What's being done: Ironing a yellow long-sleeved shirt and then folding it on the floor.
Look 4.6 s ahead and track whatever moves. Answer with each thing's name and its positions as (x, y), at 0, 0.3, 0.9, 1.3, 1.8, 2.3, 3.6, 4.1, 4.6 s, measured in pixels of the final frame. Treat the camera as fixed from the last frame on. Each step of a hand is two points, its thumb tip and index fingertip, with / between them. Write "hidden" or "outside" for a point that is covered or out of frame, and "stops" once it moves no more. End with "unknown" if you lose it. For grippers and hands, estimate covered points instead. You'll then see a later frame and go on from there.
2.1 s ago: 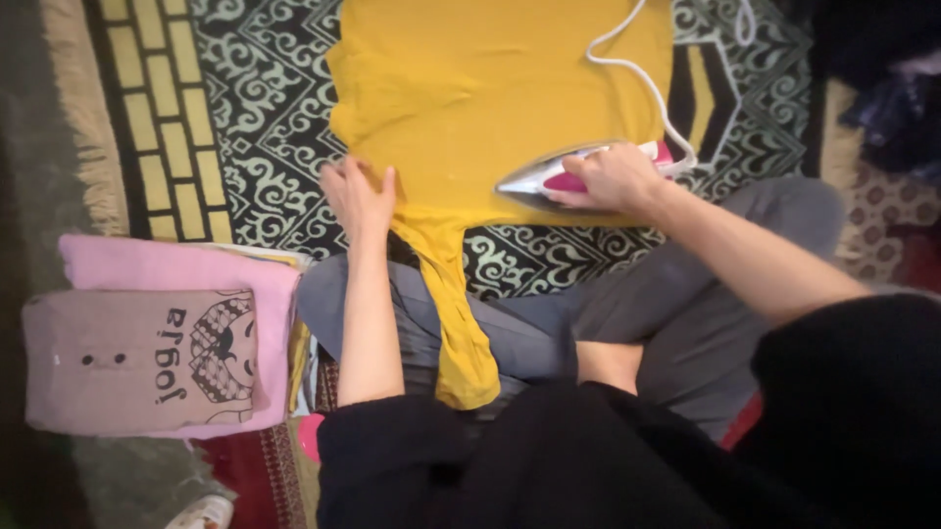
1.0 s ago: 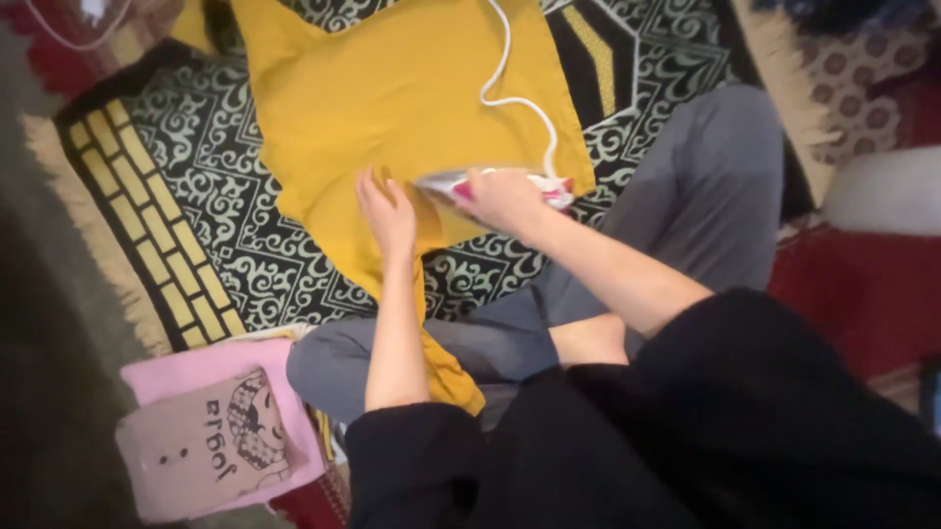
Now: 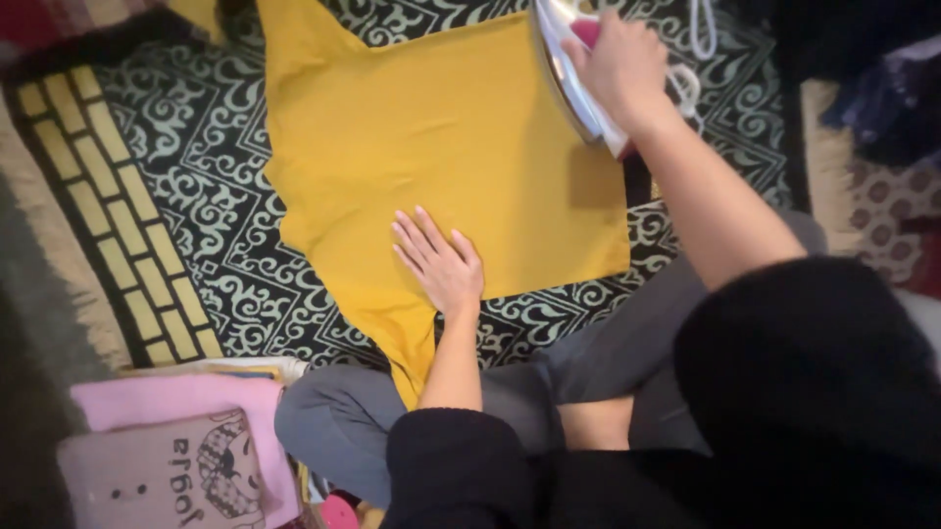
yellow long-sleeved shirt: (441, 169) (433, 165) (423, 183) (427, 135) (444, 154) (435, 197) (430, 153) (431, 163) (429, 156)
white and pink clothes iron: (582, 71) (592, 193) (498, 135) (384, 200) (362, 219) (361, 168) (368, 244) (435, 273) (569, 98)
left hand: (455, 235)/(413, 210) (454, 233)/(412, 209) (409, 239)/(378, 223) (296, 188)/(281, 196) (291, 195)/(289, 202) (294, 219)/(272, 211) (300, 218)/(274, 201) (284, 209)/(264, 202) (440, 210)/(412, 189)
right hand: (566, 45)/(597, 27) (582, 176)/(612, 165) (486, 125)/(513, 108) (360, 197)/(394, 171) (337, 212)/(367, 189) (343, 175)/(371, 146) (354, 262)/(378, 225) (420, 286)/(439, 252) (551, 84)/(583, 66)

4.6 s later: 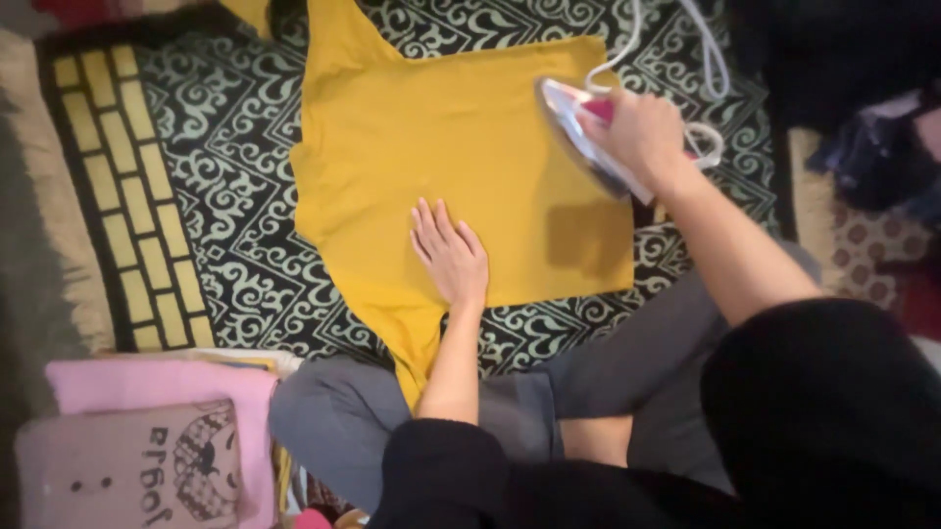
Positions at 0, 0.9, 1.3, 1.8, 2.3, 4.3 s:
yellow long-sleeved shirt: (456, 173) (450, 176) (455, 165) (463, 173) (488, 259) (233, 405)
white and pink clothes iron: (595, 132) (476, 79) (700, 73) (811, 98) (811, 130) (811, 130)
left hand: (461, 225)/(437, 202) (459, 228)/(438, 203) (458, 220)/(437, 193) (586, 313)/(605, 262) (635, 369)/(630, 354) (79, 177)/outside
right hand: (577, 121)/(604, 109) (449, 94)/(480, 72) (676, 64)/(709, 32) (780, 123)/(832, 72) (706, 177)/(662, 176) (702, 356)/(693, 318)

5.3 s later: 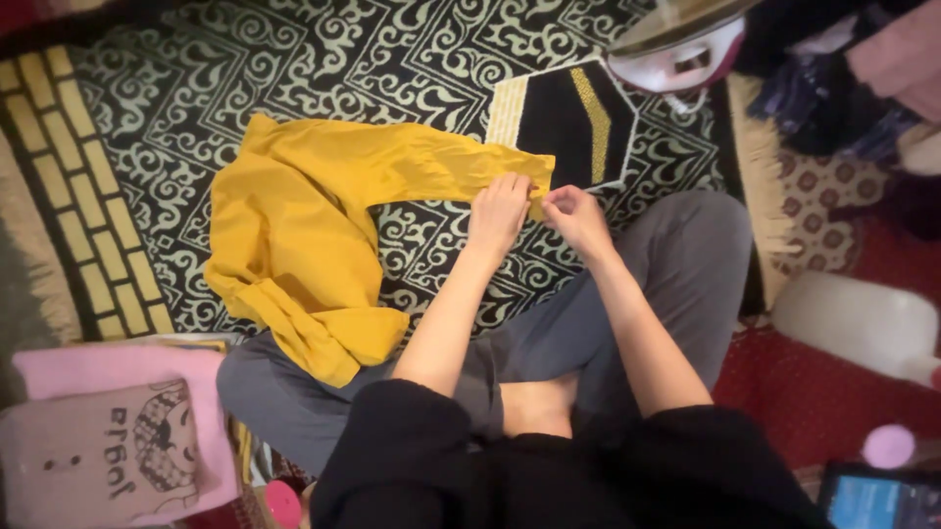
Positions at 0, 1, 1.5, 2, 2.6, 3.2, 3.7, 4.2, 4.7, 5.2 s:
yellow long-sleeved shirt: (309, 228) (304, 225) (307, 219) (298, 216) (318, 214) (294, 226) (356, 232) (365, 236) (348, 253) (347, 250)
white and pink clothes iron: (679, 50) (679, 50) (679, 50) (679, 50) (679, 50) (679, 50) (573, 86) (559, 148) (482, 162) (436, 178)
left hand: (531, 205)/(529, 187) (399, 168)/(389, 153) (410, 160)/(384, 122) (377, 121)/(371, 114) (403, 136)/(386, 119) (387, 120)/(374, 101) (392, 132)/(382, 124) (386, 127)/(379, 125) (341, 132)/(334, 137) (321, 149)/(312, 135)
right hand: (544, 203)/(547, 201) (550, 148)/(553, 151) (583, 161)/(603, 141) (563, 161)/(554, 138) (525, 183)/(511, 130) (713, 122)/(761, 101) (577, 106)/(592, 75) (553, 185)/(567, 160) (473, 192)/(498, 165) (426, 187)/(456, 171)

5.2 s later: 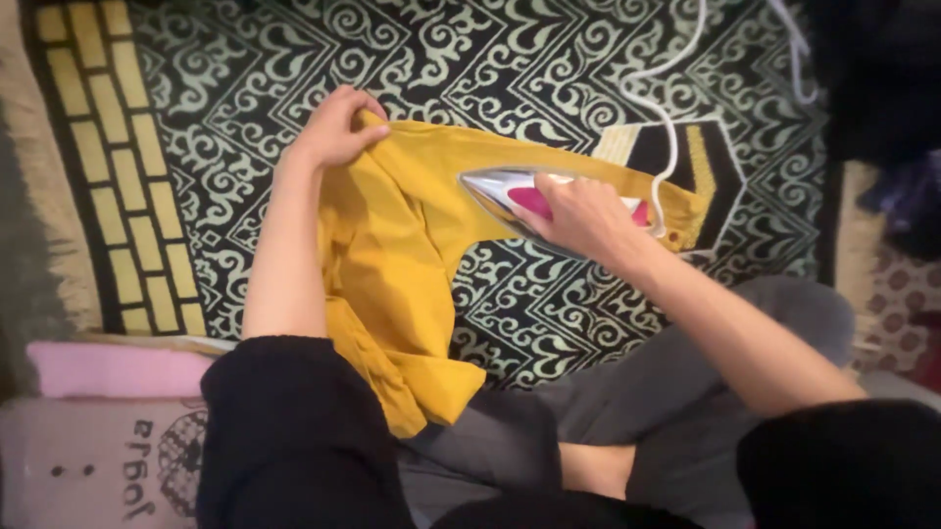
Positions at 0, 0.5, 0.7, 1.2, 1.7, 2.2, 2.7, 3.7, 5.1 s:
yellow long-sleeved shirt: (397, 250) (407, 234) (401, 235) (409, 248) (407, 244) (410, 230) (404, 227) (433, 225) (426, 245)
white and pink clothes iron: (541, 206) (500, 171) (475, 154) (465, 155) (596, 192) (601, 200) (533, 208) (585, 159) (900, 132)
left hand: (386, 137)/(377, 120) (390, 97)/(372, 97) (379, 99)/(361, 106) (369, 87)/(354, 105) (402, 85)/(385, 72) (453, 111)/(445, 104) (430, 100)/(412, 97) (430, 112)/(421, 87) (526, 157)/(485, 122)
right hand: (515, 207)/(547, 193) (479, 175)/(513, 163) (453, 155)/(490, 146) (443, 153)/(477, 137) (587, 196)/(622, 180) (584, 231)/(604, 206) (509, 208)/(534, 184) (537, 169)/(565, 142) (795, 112)/(851, 84)

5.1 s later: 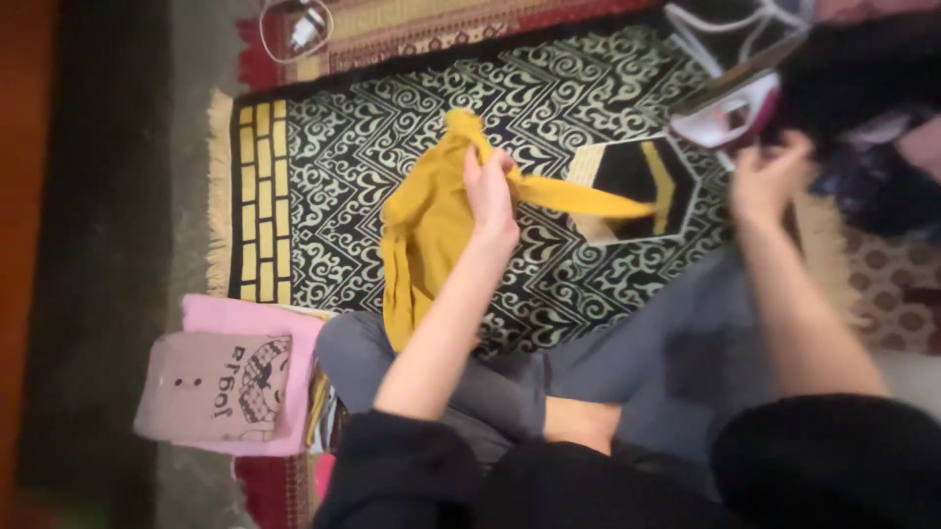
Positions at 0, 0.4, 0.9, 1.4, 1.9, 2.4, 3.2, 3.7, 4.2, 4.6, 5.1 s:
yellow long-sleeved shirt: (438, 220) (546, 186) (468, 189) (538, 253) (485, 208) outside (375, 169) (384, 175) (390, 174) (393, 174) (380, 183)
left hand: (502, 156)/(481, 143) (516, 153)/(540, 125) (303, 34)/(295, 24) (527, 253)/(508, 212) (358, 99)/(369, 65) (106, 95)/(121, 88) (530, 240)/(537, 232) (578, 249)/(578, 230) (593, 209)/(594, 197) (579, 221)/(580, 197) (398, 269)/(409, 267)
right hand: (733, 150)/(771, 127) (640, 183)/(646, 122) (663, 204)/(682, 171) (549, 223)/(559, 204) (651, 279)/(660, 234) (759, 17)/outside (588, 261)/(599, 264) (588, 257)/(597, 255) (608, 225)/(616, 224) (597, 210)/(611, 210) (611, 206)/(609, 216)

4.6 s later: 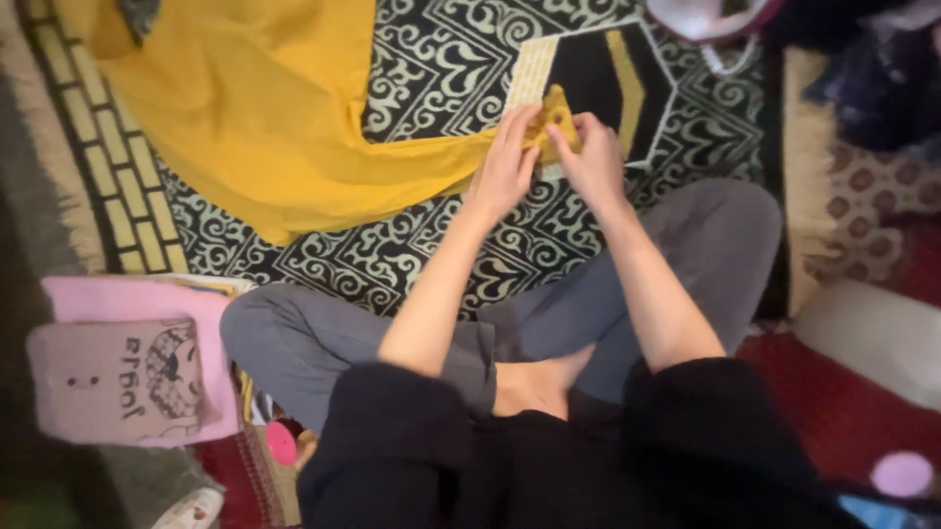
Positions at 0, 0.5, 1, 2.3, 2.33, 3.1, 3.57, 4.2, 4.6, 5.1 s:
yellow long-sleeved shirt: (265, 110) (261, 110) (278, 119) (294, 138) (294, 139) (278, 142) stops
left hand: (529, 149)/(528, 117) (321, 212)/(336, 204) (307, 228)/(298, 232) (361, 220)/(316, 217) (363, 222)/(315, 217) (476, 225)/(445, 178) (482, 237)/(488, 207) (475, 230)/(475, 209) (467, 222)/(460, 215) (403, 235)/(394, 215)
right hand: (553, 128)/(571, 124) (572, 116)/(570, 126) (569, 136)/(577, 147) (552, 176)/(547, 174) (557, 179)/(552, 177) (559, 185)/(570, 175) (556, 173)/(572, 162) (562, 160)/(580, 154) (566, 153)/(581, 151) (565, 152)/(581, 150)

